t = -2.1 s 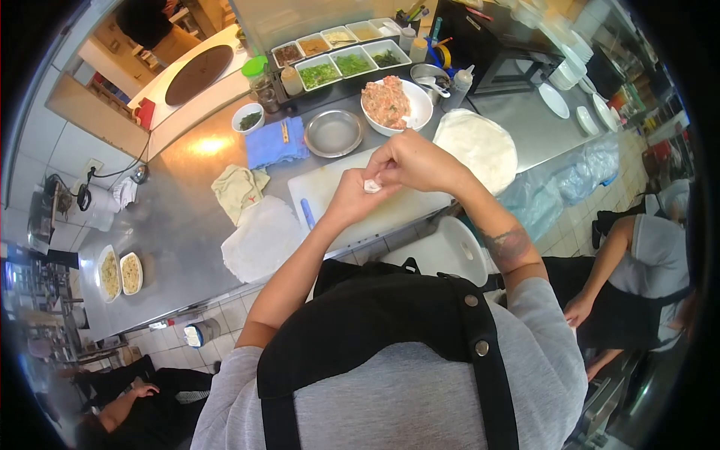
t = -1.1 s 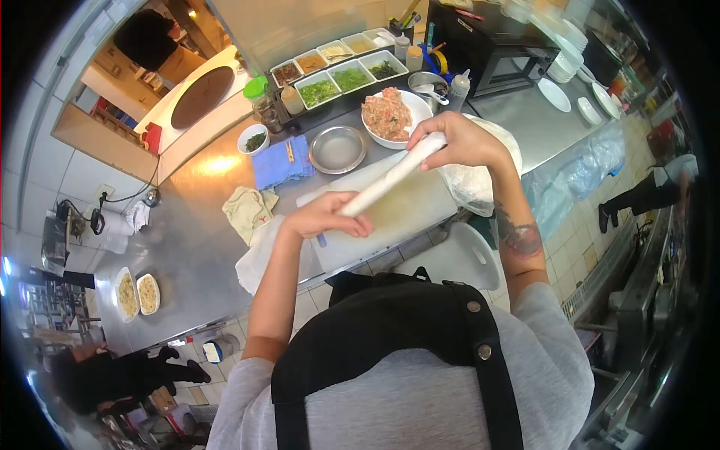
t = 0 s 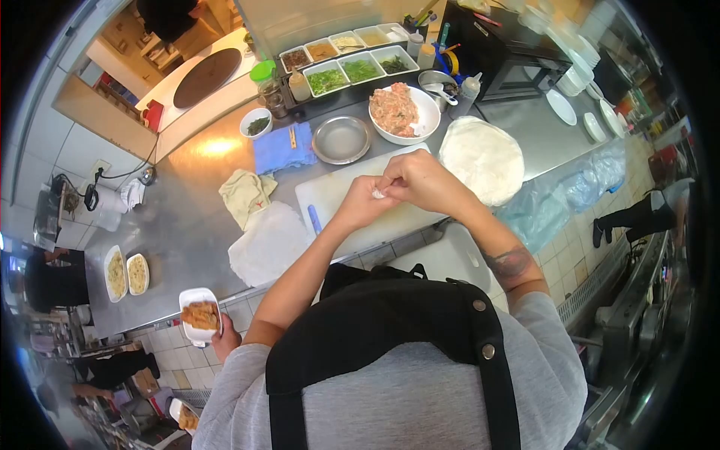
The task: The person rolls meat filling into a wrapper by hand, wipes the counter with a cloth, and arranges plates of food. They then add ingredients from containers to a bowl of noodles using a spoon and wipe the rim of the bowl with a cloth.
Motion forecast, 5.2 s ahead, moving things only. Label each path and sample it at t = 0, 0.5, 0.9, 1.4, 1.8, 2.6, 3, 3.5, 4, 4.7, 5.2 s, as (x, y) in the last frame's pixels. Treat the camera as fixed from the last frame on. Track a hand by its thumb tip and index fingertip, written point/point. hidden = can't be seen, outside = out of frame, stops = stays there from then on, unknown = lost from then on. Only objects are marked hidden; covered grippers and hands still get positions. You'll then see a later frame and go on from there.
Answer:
rolled white wrapper with filling: (378, 195) (379, 196) (398, 207) (399, 216) (419, 175) (427, 183) stops
pale green cloth: (248, 195) (248, 195) (248, 195) (248, 195) (248, 195) (248, 195) (255, 165) (292, 220) (308, 215) (315, 225) (316, 216)
left hand: (398, 200)/(403, 193) (398, 201)/(397, 193) (414, 211)/(414, 204) (367, 172)/(392, 177) (335, 184)/(334, 184) (229, 151)/(230, 158) (240, 124)/(232, 117) (310, 198)/(292, 181) (322, 187)/(301, 172) (329, 199)/(328, 185) (305, 192)/(317, 182)
right hand: (393, 192)/(386, 184) (393, 192)/(387, 190) (404, 199)/(406, 189) (398, 229)/(391, 206) (417, 187)/(420, 170) (334, 186)/(332, 151) (262, 132)/(253, 128) (262, 213)/(247, 201) (310, 159)/(295, 171) (321, 209)/(312, 189) (307, 207)/(311, 192)

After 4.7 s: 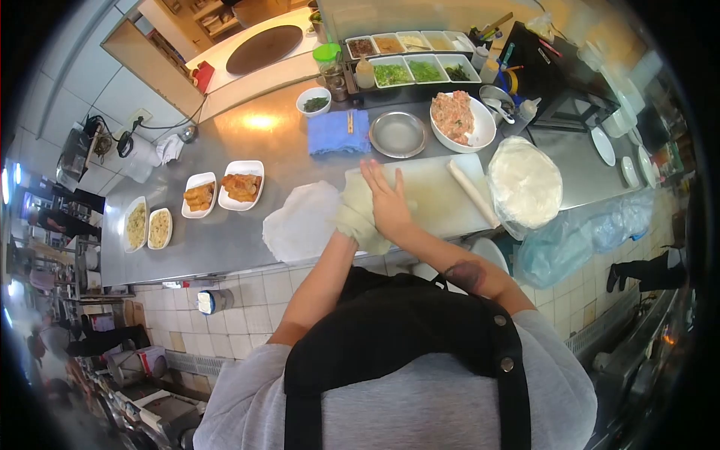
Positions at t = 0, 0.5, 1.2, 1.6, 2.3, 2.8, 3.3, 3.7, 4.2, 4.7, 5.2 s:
pale green cloth: (362, 211) (366, 203) (369, 207) (360, 202) (305, 177) (303, 190) stops
translucent white round sheet: (303, 222) (303, 222) (303, 222) (303, 222) (295, 229) (382, 213) (523, 181) stops
lavender-blue cloth: (339, 132) (339, 132) (339, 132) (339, 132) (339, 132) (339, 132) (339, 132) (339, 132) (339, 132) (334, 133) (287, 113)
small wooden clothespin: (350, 121) (350, 121) (350, 121) (350, 121) (350, 121) (350, 121) (350, 121) (350, 121) (372, 105) (382, 107) hidden
left hand: (382, 189)/(382, 175) (360, 176)/(374, 169) (356, 196)/(371, 187) (286, 238)/(276, 231) (271, 231)/(274, 219) (360, 202)/(370, 166) (437, 157)/(429, 144) (274, 229)/(270, 223) (230, 230)/(230, 226) (224, 228)/(224, 226) (230, 219)/(228, 220)
right hand: (374, 196)/(369, 175) (363, 191)/(367, 178) (375, 175)/(385, 185) (363, 191)/(383, 163) (298, 175)/(302, 161) (433, 192)/(416, 184) (559, 169)/(570, 161) (372, 120)/(376, 116) (373, 105)/(382, 100) (356, 125)/(365, 122) (320, 78)/(317, 77)

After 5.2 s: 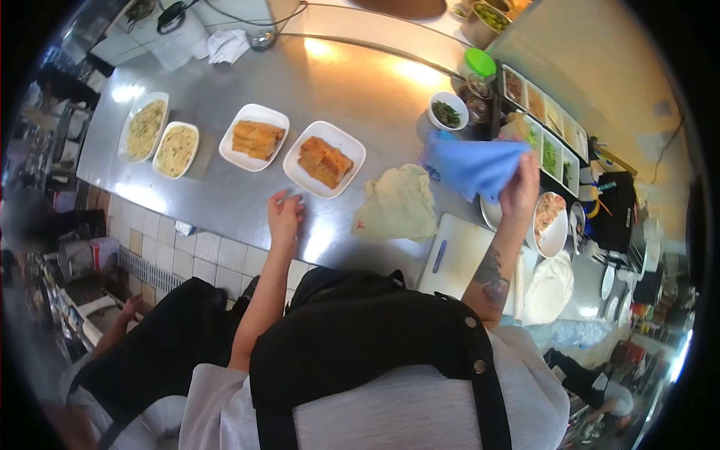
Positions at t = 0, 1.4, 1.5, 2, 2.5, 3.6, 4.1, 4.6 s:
lavender-blue cloth: (475, 165) (408, 176) (415, 180) (399, 183) (413, 177) (420, 186) (440, 205) (413, 217)
white dish of darker spring rolls: (324, 160) (325, 165) (327, 165) (337, 161) (342, 164) (374, 85) (385, 58) (385, 58)
left hand: (295, 197)/(286, 191) (338, 196)/(326, 194) (346, 197)/(334, 194) (294, 174)/(294, 180) (306, 172)/(303, 187) (350, 92)/(366, 114) (347, 132)/(354, 142) (223, 143)/(224, 145)
right hand: (522, 152)/(515, 141) (397, 159)/(391, 163) (426, 165)/(419, 172) (390, 162)/(378, 157) (372, 186)/(364, 182) (457, 190)/(446, 172) (477, 189)/(465, 174) (426, 194)/(418, 191)

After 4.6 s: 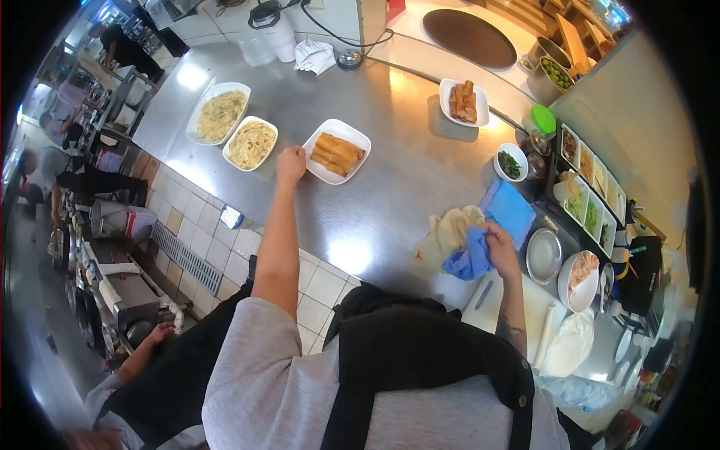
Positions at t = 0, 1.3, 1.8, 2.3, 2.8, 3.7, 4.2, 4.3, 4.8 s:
lavender-blue cloth: (470, 255) (450, 246) (456, 247) (447, 246) (438, 247) (424, 226) (471, 251) stops
white dish of golden spring rolls: (336, 152) (360, 208) (359, 206) (360, 204) (362, 200) (358, 198) (360, 180) (364, 168) (370, 160)
left hand: (303, 150)/(302, 152) (360, 241)/(376, 249) (364, 238)/(379, 246) (319, 220)/(320, 232) (350, 234)/(352, 244) (349, 230)/(332, 220) (355, 211)/(340, 199) (358, 201)/(342, 189) (339, 216)/(325, 206)
right hand: (484, 237)/(478, 233) (383, 229)/(383, 225) (383, 237)/(378, 236) (401, 220)/(402, 229) (387, 225)/(391, 235) (370, 171)/(375, 164) (489, 245)/(495, 233) (497, 228)/(505, 212) (368, 190)/(363, 191)

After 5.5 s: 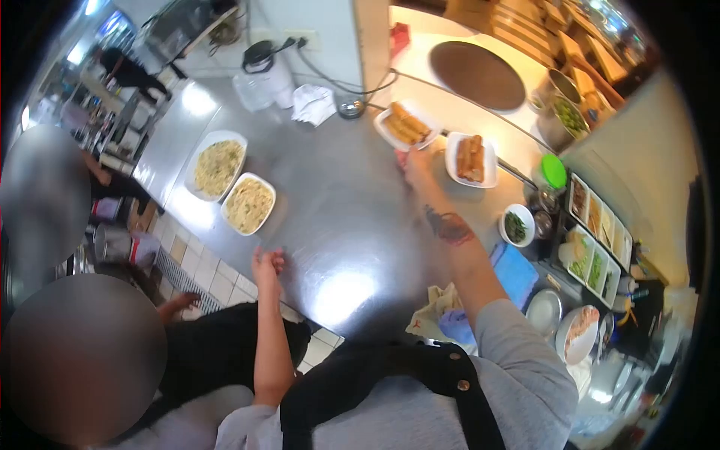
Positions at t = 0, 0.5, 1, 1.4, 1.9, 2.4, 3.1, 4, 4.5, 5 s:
white dish of darker spring rolls: (471, 160) (471, 160) (479, 148) (489, 136) stops
white dish of golden spring rolls: (407, 125) (423, 99) stops
small white bowl of fried rice: (249, 204) (248, 204) (311, 193) (386, 155) (406, 137) stops
large white bowl of fried rice: (216, 165) (216, 165) (216, 165) (216, 165) (216, 165) (216, 166) (314, 218) (439, 218) (458, 202) (464, 189)
left hand: (270, 251)/(261, 246) (250, 229)/(239, 226) (295, 219)/(288, 207) (363, 170)/(361, 157) (368, 139)/(362, 139) (224, 187)/(226, 188) (309, 261)/(307, 253) (392, 273)/(384, 258) (314, 284)/(315, 276) (232, 187)/(238, 186)
right hand: (412, 145)/(409, 145) (440, 187)/(434, 185) (473, 163)/(470, 157) (487, 159)/(484, 155) (445, 239)/(450, 219) (417, 280)/(422, 253) (400, 290)/(400, 276) (453, 259)/(454, 249) (467, 243)/(468, 229) (482, 256)/(479, 247)

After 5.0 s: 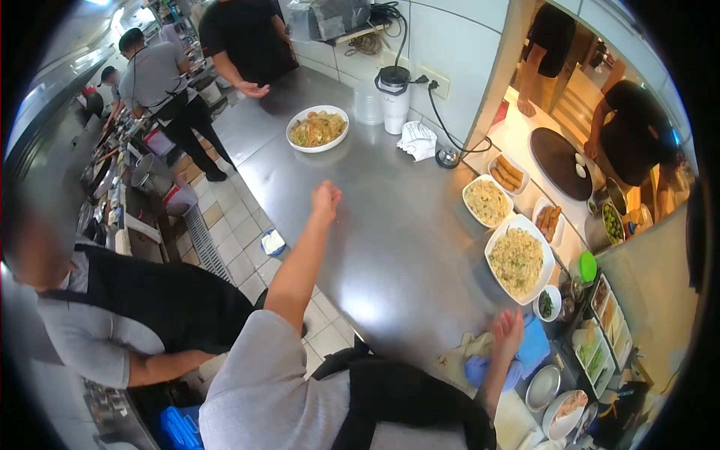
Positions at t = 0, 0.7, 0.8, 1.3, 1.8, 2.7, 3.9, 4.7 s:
lavender-blue cloth: (489, 371) (491, 364) (490, 366) (485, 376) (490, 372) (501, 362) (478, 338) (482, 317)
white bowl of noodles: (317, 128) (324, 125) (325, 134) (391, 282) (443, 370) (441, 357) (427, 333) (424, 330)
left hand: (327, 180)/(329, 182) (319, 150)/(312, 153) (321, 157)/(315, 158) (365, 283)/(355, 271) (408, 369)/(404, 352) (405, 364)/(400, 346) (380, 343)/(373, 322) (393, 302)/(399, 281)
right hand: (519, 316)/(517, 310) (466, 365)/(474, 356) (470, 364)/(480, 357) (483, 370)/(485, 375) (497, 374)/(495, 373) (469, 313)/(471, 307) (457, 293)/(457, 286) (428, 293)/(428, 287)

